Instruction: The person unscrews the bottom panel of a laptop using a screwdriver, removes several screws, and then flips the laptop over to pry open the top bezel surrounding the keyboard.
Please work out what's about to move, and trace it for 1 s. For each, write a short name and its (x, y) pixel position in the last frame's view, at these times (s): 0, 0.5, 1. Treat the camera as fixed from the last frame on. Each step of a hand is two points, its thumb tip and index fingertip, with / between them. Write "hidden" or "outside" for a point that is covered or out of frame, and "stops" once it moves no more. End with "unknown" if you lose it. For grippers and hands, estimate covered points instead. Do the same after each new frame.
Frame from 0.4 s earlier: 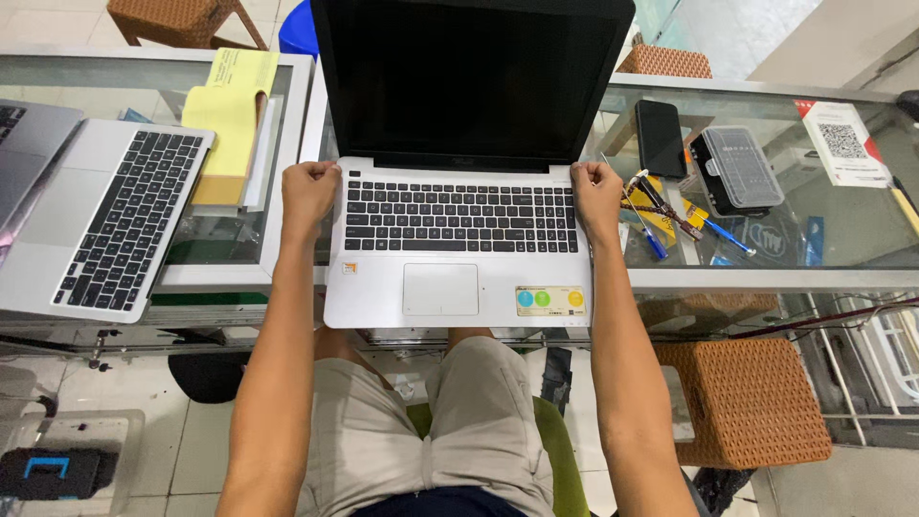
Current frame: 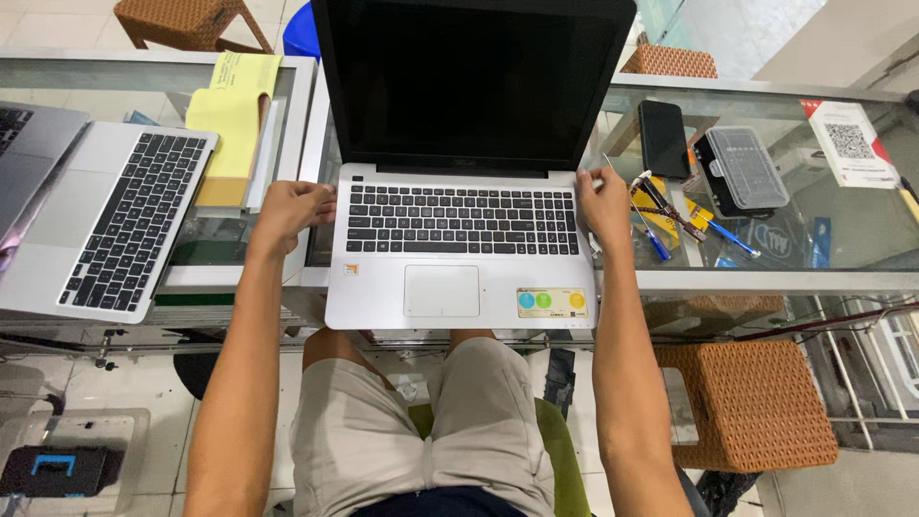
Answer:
left hand: (333, 189)/(331, 193) (331, 232)/(331, 235) (337, 242)/(331, 250)
right hand: (582, 170)/(584, 184) (585, 210)/(588, 234) (588, 209)/(588, 232)

